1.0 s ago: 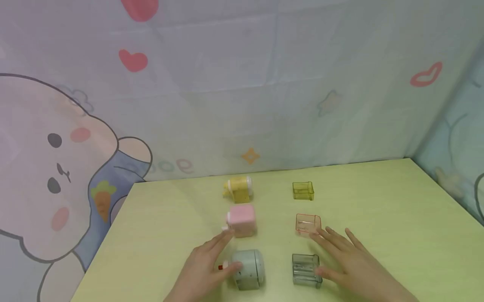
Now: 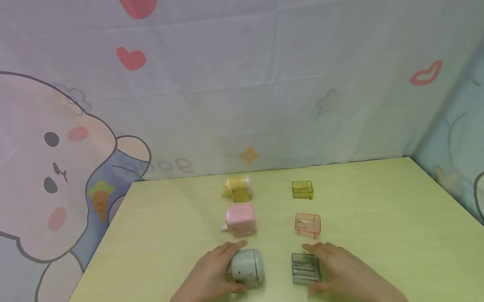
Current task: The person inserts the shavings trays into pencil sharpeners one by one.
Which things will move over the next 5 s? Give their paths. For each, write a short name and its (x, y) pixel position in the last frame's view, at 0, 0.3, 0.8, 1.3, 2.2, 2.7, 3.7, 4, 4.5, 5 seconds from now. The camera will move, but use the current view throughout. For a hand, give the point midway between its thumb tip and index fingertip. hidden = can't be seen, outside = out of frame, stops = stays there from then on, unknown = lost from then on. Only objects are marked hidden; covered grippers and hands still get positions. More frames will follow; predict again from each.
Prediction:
grey-green pencil sharpener: (247, 268) (247, 268) (247, 268) (257, 267) (265, 266) (268, 265) (271, 265) (271, 265) (276, 265) (277, 265)
clear grey shavings tray: (306, 269) (306, 269) (304, 269) (302, 269) (299, 268) stops
left hand: (253, 255) (253, 259) (253, 260) (261, 260) (269, 259) (271, 259) (273, 259) (274, 259) (277, 258) (278, 258)
right hand: (307, 257) (308, 261) (305, 261) (305, 259) (304, 260) (302, 261) (297, 262) stops

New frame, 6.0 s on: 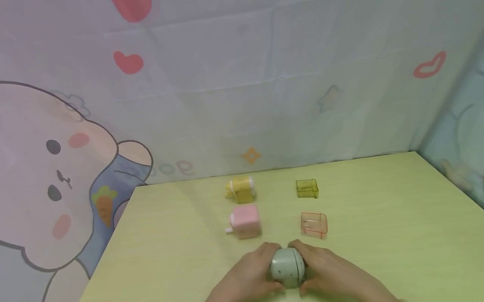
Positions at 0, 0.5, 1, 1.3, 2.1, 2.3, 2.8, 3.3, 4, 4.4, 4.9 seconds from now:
left hand: (287, 262) (286, 262) (286, 261) (286, 261) (287, 254) (282, 244) (267, 223) (263, 217) (259, 214) stops
right hand: (298, 265) (294, 265) (292, 260) (294, 259) (299, 249) (302, 243) (306, 230) (309, 222) (314, 218) stops

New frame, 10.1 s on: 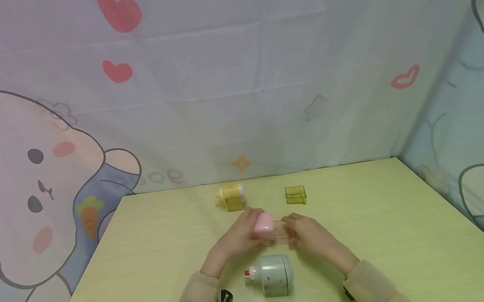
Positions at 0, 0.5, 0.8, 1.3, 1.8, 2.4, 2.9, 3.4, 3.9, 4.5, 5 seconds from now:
right hand: (289, 225) (288, 225) (288, 226) (283, 226) (282, 229) (280, 224) stops

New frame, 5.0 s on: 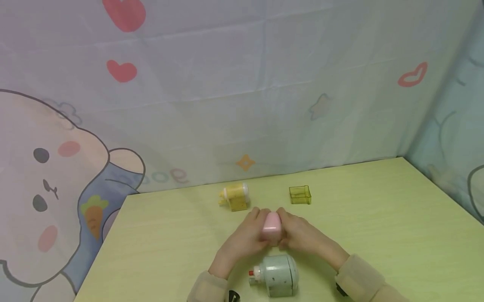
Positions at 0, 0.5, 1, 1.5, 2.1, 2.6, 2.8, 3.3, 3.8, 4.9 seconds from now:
left hand: (277, 223) (278, 222) (278, 222) (278, 222) (278, 223) (278, 223) (278, 223) (278, 222) (277, 222) (259, 200)

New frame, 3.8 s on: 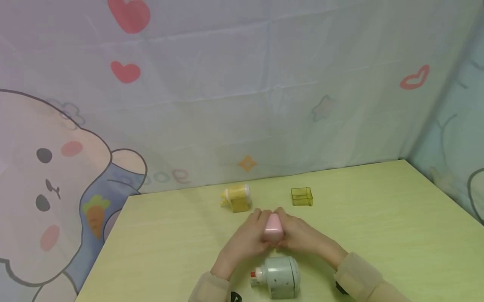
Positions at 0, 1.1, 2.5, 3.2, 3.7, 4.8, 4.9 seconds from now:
left hand: (279, 224) (261, 201) (252, 192) (253, 189) (252, 189) (250, 193) (250, 193)
right hand: (277, 225) (281, 219) (299, 198) (306, 194) stops

